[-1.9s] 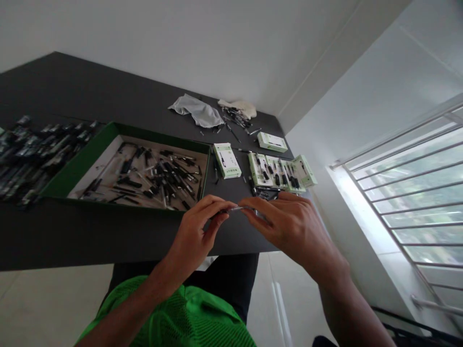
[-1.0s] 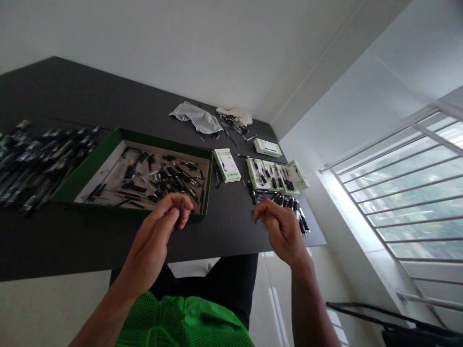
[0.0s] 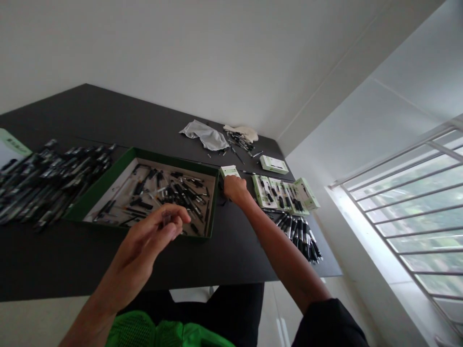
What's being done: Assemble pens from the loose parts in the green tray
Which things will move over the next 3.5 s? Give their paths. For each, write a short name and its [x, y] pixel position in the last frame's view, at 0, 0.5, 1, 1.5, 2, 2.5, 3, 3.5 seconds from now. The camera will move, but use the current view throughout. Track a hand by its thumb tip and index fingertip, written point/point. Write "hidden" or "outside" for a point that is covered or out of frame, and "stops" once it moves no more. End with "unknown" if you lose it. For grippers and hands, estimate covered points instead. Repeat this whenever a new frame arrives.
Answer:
clear pen barrel with black grip: [168, 222] [206, 253] [229, 254] [217, 235] [221, 245] [197, 254] [232, 262] [253, 270]
left hand: [175, 220]/[183, 223] [205, 243]/[214, 237] [231, 254]/[229, 266] [221, 242]/[223, 247] [218, 251]/[232, 249] [195, 257]/[205, 261] [230, 272]/[236, 275] [237, 258]/[236, 267]
right hand: [220, 189]/[226, 183] [234, 238]/[232, 243] [270, 240]/[257, 253] [255, 229]/[252, 226] [246, 240]/[231, 236] [243, 194]/[235, 186] [228, 257]/[227, 252] [254, 250]/[250, 244]

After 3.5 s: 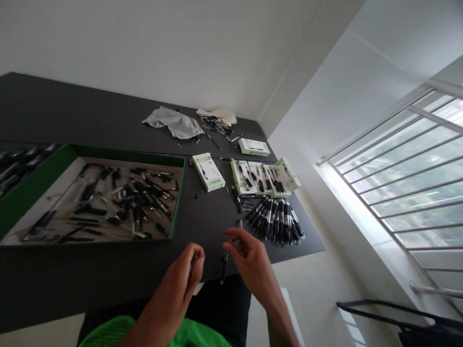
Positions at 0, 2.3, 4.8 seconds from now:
clear pen barrel with black grip: [224, 265] [221, 236] [221, 236]
left hand: [202, 257]/[205, 265] outside/[2, 189] [127, 204]/[139, 204]
right hand: [224, 244]/[222, 237] [209, 234]/[202, 236] [254, 226]/[251, 226]

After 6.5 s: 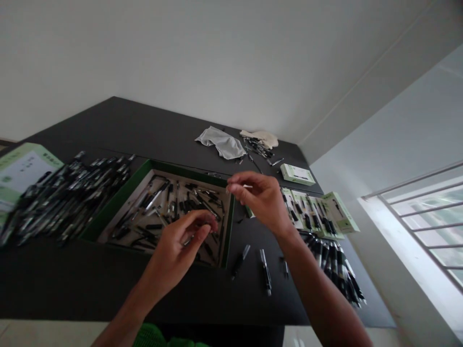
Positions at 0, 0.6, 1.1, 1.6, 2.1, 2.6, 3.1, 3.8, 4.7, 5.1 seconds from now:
clear pen barrel with black grip: [201, 226] [220, 245] [210, 249] [226, 276] [255, 277] [252, 277] stops
left hand: [210, 225]/[213, 223] [228, 260]/[232, 247] [227, 259]/[226, 246] [236, 286]/[241, 282] [252, 281]/[257, 280] [261, 279]/[264, 261] [162, 267]/[175, 279] [126, 204]/[133, 200] [115, 204]/[124, 201] [110, 203]/[121, 202]
right hand: [225, 179]/[223, 178] [235, 255]/[226, 235] [272, 260]/[261, 251] [324, 282]/[314, 280] [311, 306]/[299, 304] [327, 311]/[313, 307] [279, 301]/[270, 301] [186, 193]/[183, 198] [204, 191]/[200, 195] [163, 185]/[160, 188]

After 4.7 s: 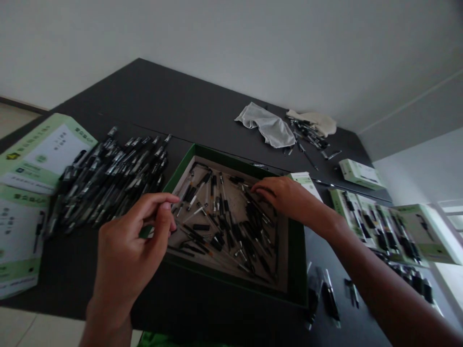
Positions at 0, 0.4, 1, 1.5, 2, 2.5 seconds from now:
left hand: [169, 206]/[177, 202] [163, 205]/[175, 204] [160, 206]/[174, 203] [161, 203]/[173, 204] [155, 204]/[169, 203] [147, 205]/[157, 202]
right hand: [259, 190]/[251, 192] [211, 178]/[205, 180] [199, 166]/[196, 169] [253, 182]/[257, 196] [262, 219]/[256, 212] [176, 208]/[173, 214]

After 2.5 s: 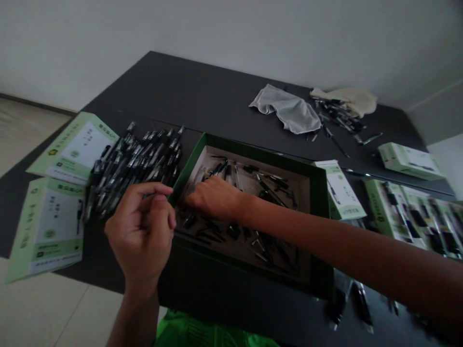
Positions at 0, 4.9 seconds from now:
right hand: [192, 199]/[189, 205] [294, 273]/[276, 272]

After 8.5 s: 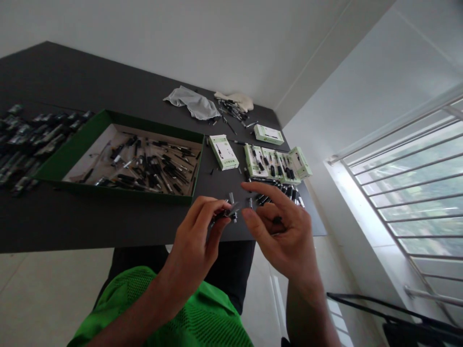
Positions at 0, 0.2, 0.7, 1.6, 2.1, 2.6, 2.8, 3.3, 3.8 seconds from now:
clear pen barrel with black grip: [227, 212] [223, 202] [230, 204] [216, 202] [212, 203] stops
clear pen barrel with black grip: [221, 208] [221, 208] [221, 208] [221, 208] [242, 219] [233, 222] [228, 222] [200, 201] [220, 224]
thin black ink refill: [245, 200] [224, 201] [230, 205] hidden hidden hidden hidden hidden hidden
thin black ink refill: hidden hidden hidden hidden [274, 221] [246, 218] [234, 220] [198, 200] [220, 224]
left hand: [225, 214]/[231, 209] [225, 211]/[227, 205] [228, 211]/[230, 208] [223, 213]/[225, 208] [234, 222]/[243, 218] [222, 223]/[234, 218] [217, 224]/[230, 219] [202, 206]/[210, 204] [217, 227]/[220, 223]
right hand: [241, 211]/[237, 189] [228, 210]/[222, 200] [240, 202]/[233, 181] [277, 225]/[274, 224] [278, 220]/[275, 220] [252, 226]/[249, 221] [237, 230]/[230, 215] [240, 232]/[227, 203] [260, 209]/[253, 206]

